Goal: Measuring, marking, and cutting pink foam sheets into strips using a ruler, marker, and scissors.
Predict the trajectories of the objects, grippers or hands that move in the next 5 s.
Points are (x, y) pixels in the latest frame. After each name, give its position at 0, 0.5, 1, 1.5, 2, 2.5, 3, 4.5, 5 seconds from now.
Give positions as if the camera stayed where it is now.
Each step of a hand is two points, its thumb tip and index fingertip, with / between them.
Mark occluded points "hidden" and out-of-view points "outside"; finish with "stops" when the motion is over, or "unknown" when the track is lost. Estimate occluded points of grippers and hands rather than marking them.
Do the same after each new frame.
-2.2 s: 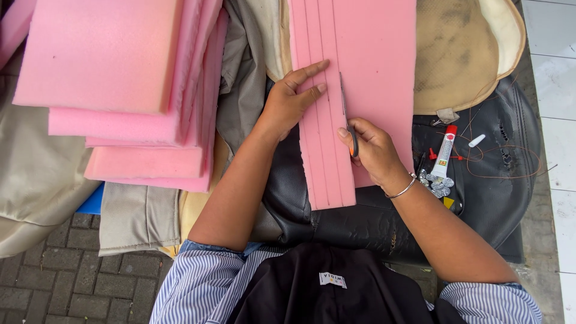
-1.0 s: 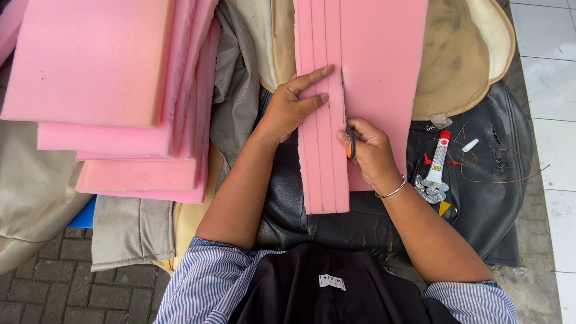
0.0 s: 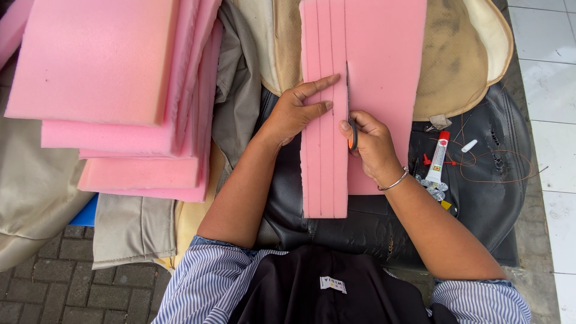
black and orange scissors: (350, 115) (343, 124) (347, 115) (346, 115) (347, 108) (342, 107) (342, 109) (341, 101) (341, 98)
pink foam strip with marked lines: (325, 106) (318, 120) (322, 124) (321, 125) (320, 125) (321, 140) (318, 141) stops
plain pink foam sheet: (384, 90) (373, 99) (381, 102) (377, 106) (378, 104) (379, 112) (379, 114) (372, 124) (372, 124)
left hand: (333, 105)/(336, 74) (329, 92)/(326, 64) (335, 99)/(333, 69) (335, 100)/(334, 71) (334, 101)/(332, 72) (326, 91)/(323, 60) stops
right hand: (341, 122)/(339, 120) (336, 129)/(334, 129) (341, 123)/(340, 124) (340, 122)/(339, 123) (338, 116)/(338, 115) (336, 114)/(345, 127) (335, 116)/(347, 130) (334, 107)/(336, 111) (334, 104)/(336, 108)

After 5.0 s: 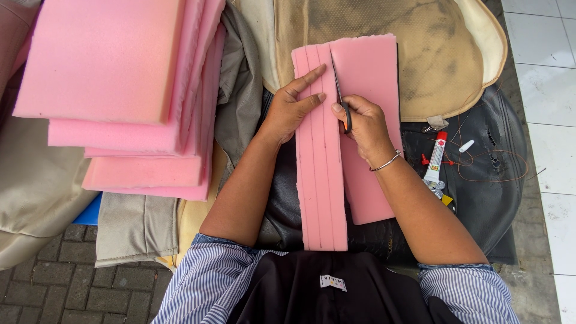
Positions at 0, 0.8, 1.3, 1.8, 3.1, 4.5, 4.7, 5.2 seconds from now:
black and orange scissors: (340, 99) (343, 97) (343, 94) (345, 89) (382, 75) (383, 67) (389, 79) (359, 125)
pink foam strip with marked lines: (319, 145) (318, 150) (316, 149) (317, 152) (355, 89) (334, 78) (336, 73) (349, 61)
left hand: (327, 96)/(322, 65) (331, 100)/(328, 68) (329, 100)/(326, 67) (333, 102)/(331, 71) (336, 126)/(340, 85) (325, 134)/(337, 100) (328, 131)/(335, 86) (334, 129)/(323, 85)
right hand: (334, 105)/(336, 109) (335, 100)/(335, 110) (335, 101)/(338, 105) (338, 92)/(339, 98) (359, 90)/(379, 64) (372, 84)/(379, 55) (377, 98)/(383, 73) (352, 137)/(354, 120)

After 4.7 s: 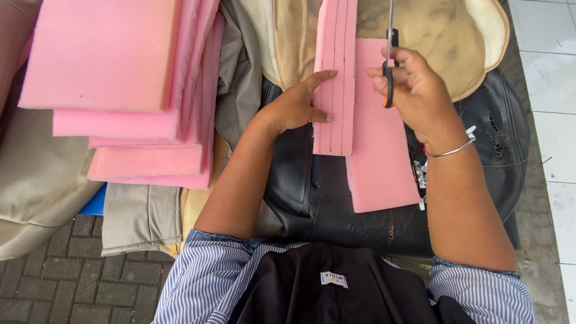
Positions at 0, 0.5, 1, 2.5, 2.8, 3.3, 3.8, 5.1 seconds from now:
black and orange scissors: (389, 61) (360, 111) (368, 109) (345, 127) (344, 123) (352, 120) (335, 134) (335, 118)
pink foam strip with marked lines: (336, 59) (349, 46) (325, 22) (326, 28) (326, 26) (339, 33) (302, 50) (303, 46)
left hand: (329, 118)/(335, 72) (334, 116)/(324, 72) (319, 100)/(307, 63) (330, 90)/(306, 49) (329, 90)/(306, 49) (339, 100)/(321, 55) (305, 76)/(297, 60) (309, 74)/(299, 65)
right hand: (377, 81)/(382, 55) (352, 123)/(354, 106) (362, 119)/(357, 108) (338, 133)/(338, 121) (337, 135)/(338, 123) (343, 127)/(345, 122) (331, 143)/(331, 133) (325, 119)/(324, 111)

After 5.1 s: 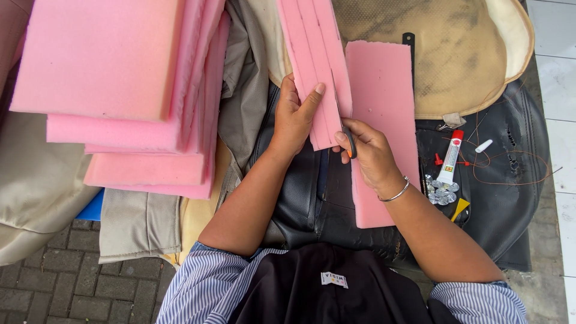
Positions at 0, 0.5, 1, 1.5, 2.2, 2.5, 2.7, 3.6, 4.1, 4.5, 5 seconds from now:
black and orange scissors: (346, 132) (344, 141) (351, 126) (348, 125) (359, 126) (354, 128) (354, 127) (369, 117) (353, 126) (363, 125) (360, 128)
pink foam strip with marked lines: (315, 56) (322, 57) (334, 59) (334, 58) (357, 52) (346, 55) (345, 54) (359, 62) (336, 70) (347, 72) (341, 73)
left hand: (320, 85)/(309, 75) (325, 87)/(316, 75) (334, 97)/(327, 86) (333, 96)/(326, 85) (352, 66)/(344, 69) (343, 67)/(337, 70) (344, 69)/(338, 71) (358, 80)/(351, 77) (323, 57)/(325, 62) (336, 66)/(332, 60) (327, 59)/(328, 57)
right hand: (335, 134)/(334, 124) (333, 142)/(332, 133) (342, 131)/(340, 127) (338, 131)/(338, 127) (349, 128)/(347, 127) (344, 133)/(344, 130) (345, 130)/(345, 127) (362, 118)/(362, 115) (344, 131)/(347, 125) (348, 124)/(349, 116) (347, 129)/(350, 121)

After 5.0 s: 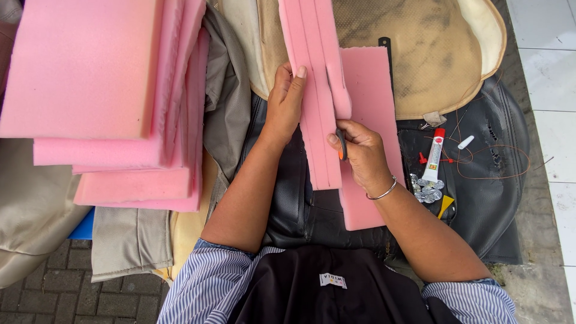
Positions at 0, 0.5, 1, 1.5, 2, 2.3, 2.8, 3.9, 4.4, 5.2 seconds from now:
black and orange scissors: (338, 133) (339, 124) (344, 119) (338, 125) (338, 132) (339, 130) (332, 128) (344, 120) (344, 127) (336, 128)
pink foam strip with marked lines: (316, 81) (304, 83) (324, 90) (314, 89) (317, 93) (316, 94) (294, 86) (321, 107) (322, 109) (306, 111)
left hand: (300, 69)/(302, 67) (297, 67)/(302, 67) (325, 82)/(320, 82) (312, 72)/(313, 71) (315, 76)/(312, 71) (315, 75)/(313, 71) (279, 61)/(280, 59) (316, 79)/(319, 75) (317, 81)/(319, 76) (295, 70)/(295, 66)
right hand: (326, 135)/(328, 127) (337, 126)/(327, 125) (332, 125)/(327, 113) (335, 130)/(331, 118) (331, 135)/(333, 121) (332, 137)/(334, 121) (337, 136)/(332, 131) (341, 129)/(338, 116) (339, 130)/(337, 117) (343, 134)/(329, 131)

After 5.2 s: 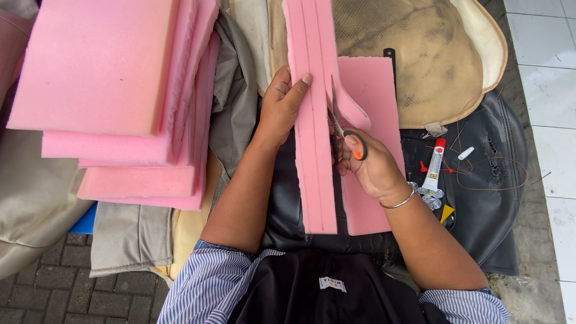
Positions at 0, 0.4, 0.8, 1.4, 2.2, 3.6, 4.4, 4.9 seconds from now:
black and orange scissors: (341, 132) (338, 144) (341, 144) (374, 142) (339, 142) (347, 119) (347, 128) (355, 118)
pink foam strip with marked lines: (312, 115) (295, 88) (279, 84) (323, 119) (313, 112) (330, 123) (329, 121) (333, 131)
left hand: (304, 74)/(304, 71) (295, 73)/(301, 83) (294, 82)/(300, 83) (311, 87)/(306, 76) (298, 71)/(296, 62) (322, 86)/(319, 74) (326, 86)/(326, 75) (339, 96)/(339, 89)
right hand: (348, 138)/(334, 135) (362, 152)/(331, 135) (387, 159)/(332, 142) (398, 172)/(354, 139) (355, 157)/(336, 139) (352, 127)/(343, 122) (341, 133)/(342, 121) (350, 126)/(348, 119)

